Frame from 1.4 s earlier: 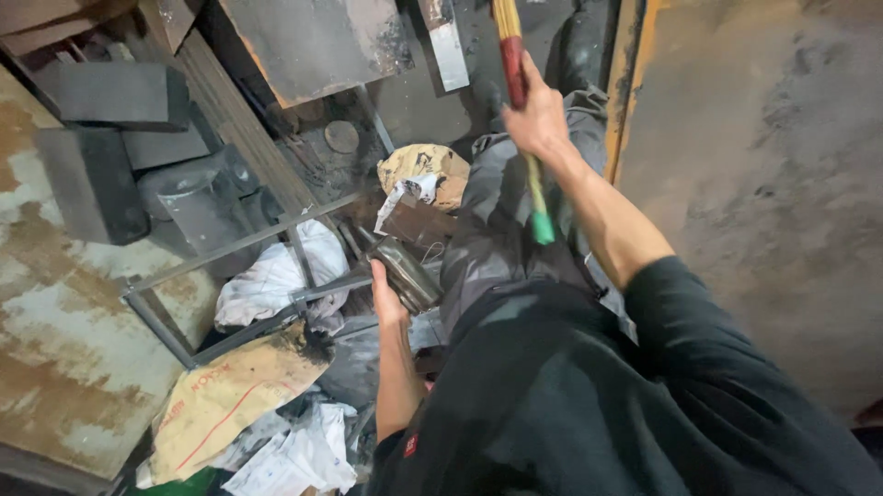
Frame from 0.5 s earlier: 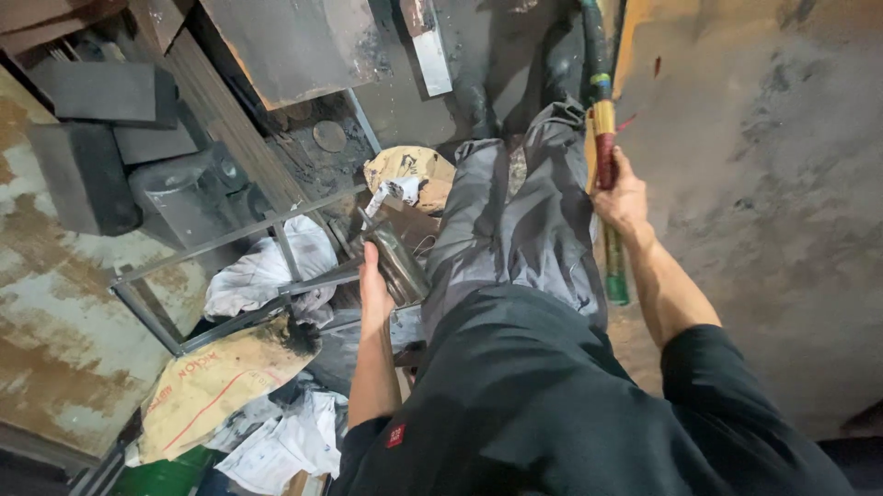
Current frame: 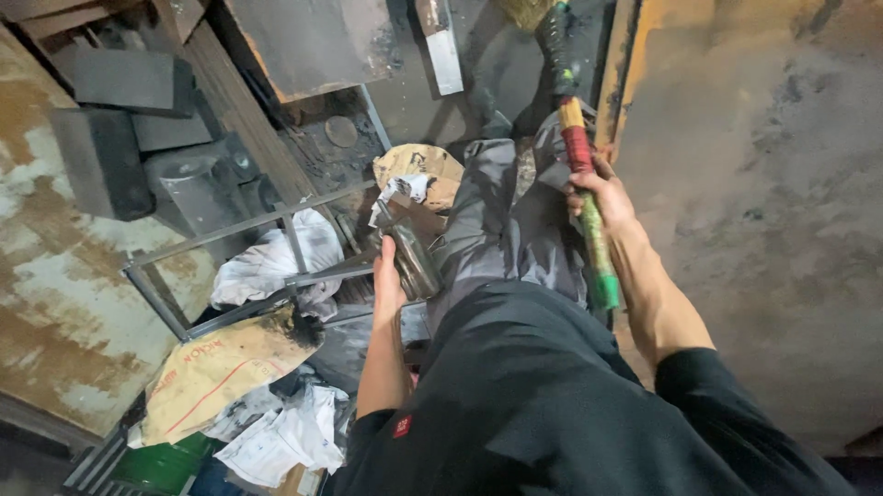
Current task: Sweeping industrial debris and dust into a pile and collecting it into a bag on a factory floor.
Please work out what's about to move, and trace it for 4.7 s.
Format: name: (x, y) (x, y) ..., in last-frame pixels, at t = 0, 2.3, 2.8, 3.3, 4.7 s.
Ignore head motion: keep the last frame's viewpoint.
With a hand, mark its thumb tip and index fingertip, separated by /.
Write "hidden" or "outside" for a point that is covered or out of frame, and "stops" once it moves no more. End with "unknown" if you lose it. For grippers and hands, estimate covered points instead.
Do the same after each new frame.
straw broom with multicolored handle: (571, 117) outside outside outside outside
dark oil bottle with nozzle: (411, 260) outside outside outside (508, 67)
left hand: (386, 239)/(406, 239) outside outside outside (494, 44)/(499, 56)

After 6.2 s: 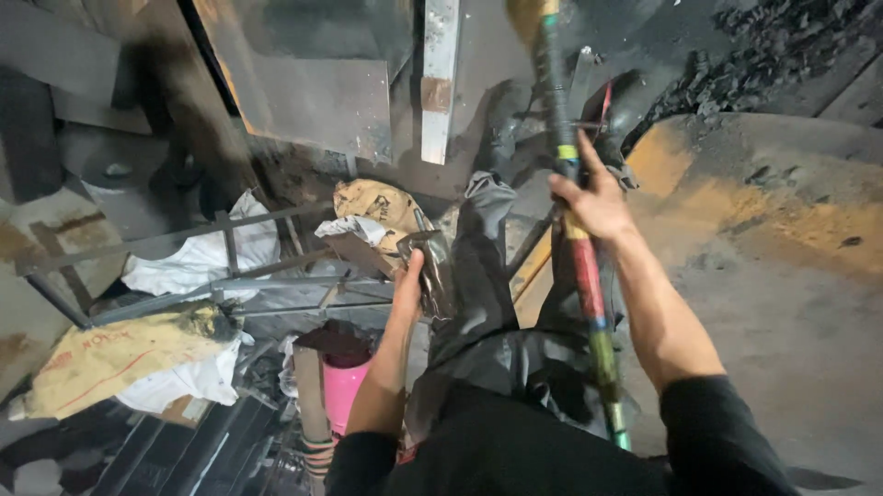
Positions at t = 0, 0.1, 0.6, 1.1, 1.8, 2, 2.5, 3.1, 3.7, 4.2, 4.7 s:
straw broom with multicolored handle: (561, 131) (537, 93) (617, 51) (686, 102) (692, 205) (647, 237) (566, 239) (546, 228) (684, 174) (669, 249) (745, 319)
dark oil bottle with nozzle: (432, 273) (431, 275) (432, 281) (440, 269) (432, 180) (384, 114) (403, 123) (395, 89) (381, 52) (352, 63) (485, 30)
left hand: (416, 255)/(426, 251) (414, 254)/(424, 249) (412, 257)/(425, 257) (424, 241)/(436, 242) (442, 132)/(439, 140) (404, 52)/(402, 68) (436, 66)/(425, 74) (431, 16)/(416, 44) outside/(402, 11) outside/(378, 15) outside
right hand: (550, 176)/(579, 126) (537, 138)/(559, 98) (603, 98)/(641, 51) (670, 206)/(705, 148) (645, 258)/(675, 235) (590, 269)/(625, 258) (489, 294)/(542, 282) (500, 267)/(520, 255) (626, 228)/(667, 219) (632, 240)/(637, 241) (679, 340)/(679, 327)

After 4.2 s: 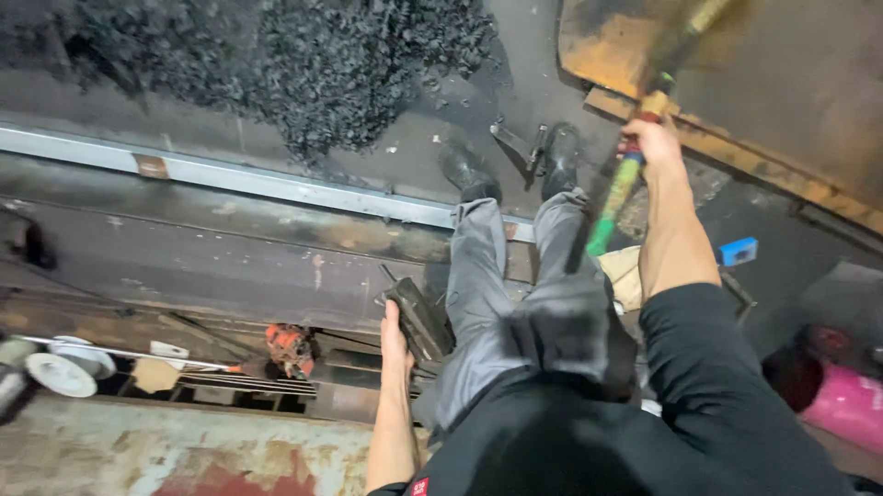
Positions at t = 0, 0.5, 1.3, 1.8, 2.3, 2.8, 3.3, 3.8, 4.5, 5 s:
straw broom with multicolored handle: (668, 72) (761, 18) outside outside outside hidden hidden hidden outside outside
dark oil bottle with nozzle: (421, 320) (401, 284) (435, 134) (398, 61) outside outside outside outside outside outside
left hand: (390, 301)/(410, 297) (363, 267)/(389, 264) (375, 105)/(412, 104) (320, 26)/(373, 31) outside outside outside outside outside outside
right hand: (627, 127)/(641, 111) (718, 132)/(741, 100) outside outside outside unknown

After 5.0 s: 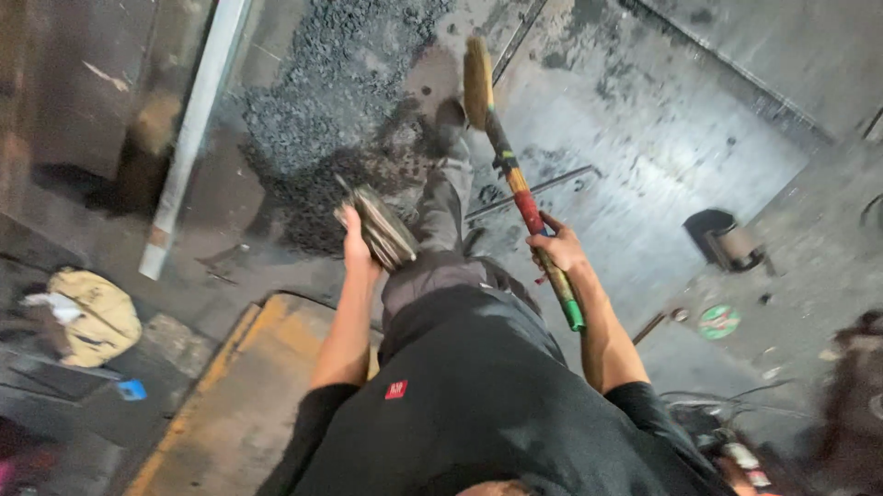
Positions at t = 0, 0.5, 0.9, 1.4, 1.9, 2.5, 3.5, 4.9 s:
straw broom with multicolored handle: (501, 146) outside outside outside outside outside outside outside
dark oil bottle with nozzle: (381, 229) outside outside outside outside hidden hidden hidden
left hand: (347, 211)/(374, 206) outside outside outside outside outside outside unknown
right hand: (529, 245)/(537, 217) (605, 41)/(618, 24) outside outside outside outside outside outside

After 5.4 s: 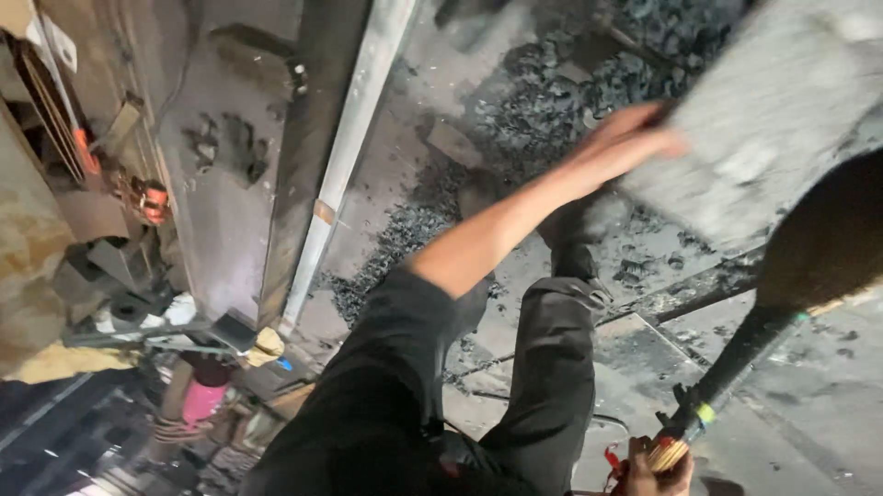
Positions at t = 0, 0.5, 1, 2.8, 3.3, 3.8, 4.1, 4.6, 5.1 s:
straw broom with multicolored handle: (738, 361) (741, 351) outside outside outside outside outside hidden outside
gray concrete block: (773, 117) (208, 88) (194, 104) stops
left hand: (680, 144)/(680, 111) (237, 134)/(249, 138) (249, 112)/(272, 114) outside (483, 149)/(469, 152) (504, 396)/(499, 402) (591, 441)/(586, 439) (666, 487)/(664, 472) outside
right hand: (633, 443)/(663, 442) (724, 486)/(733, 472) (644, 17)/outside outside unknown

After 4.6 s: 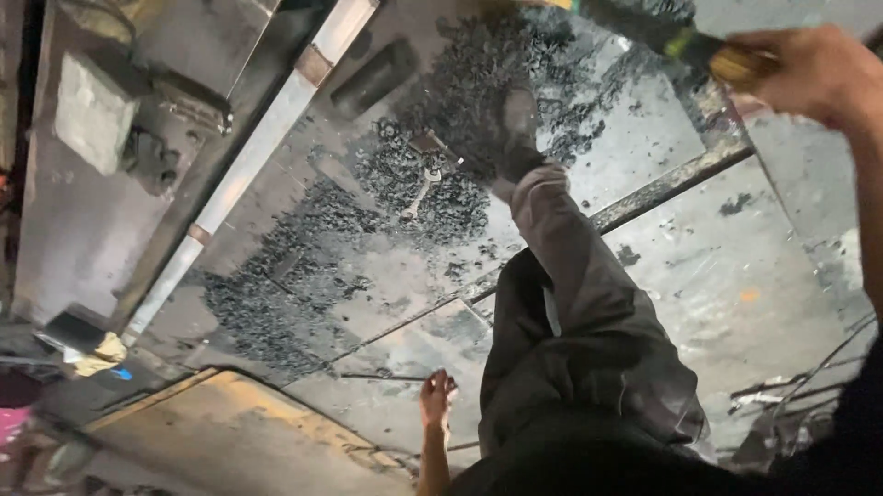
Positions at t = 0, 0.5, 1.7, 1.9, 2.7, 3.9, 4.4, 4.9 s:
straw broom with multicolored handle: (635, 25) (570, 101) (717, 158) (765, 173) (740, 164) (578, 134) (604, 172) (555, 196)
left hand: (441, 371)/(444, 368) (510, 392)/(510, 389) (561, 392)/(553, 384) (556, 395)/(550, 388) (584, 378)/(574, 372) (583, 345)/(566, 349) unknown
right hand: (731, 91)/(743, 36) (629, 167)/(613, 142) (787, 230)/(787, 193) (821, 255)/(831, 211) (800, 259)/(807, 217) (622, 160)/(595, 130) (674, 247)/(657, 207) (616, 253)/(592, 206)

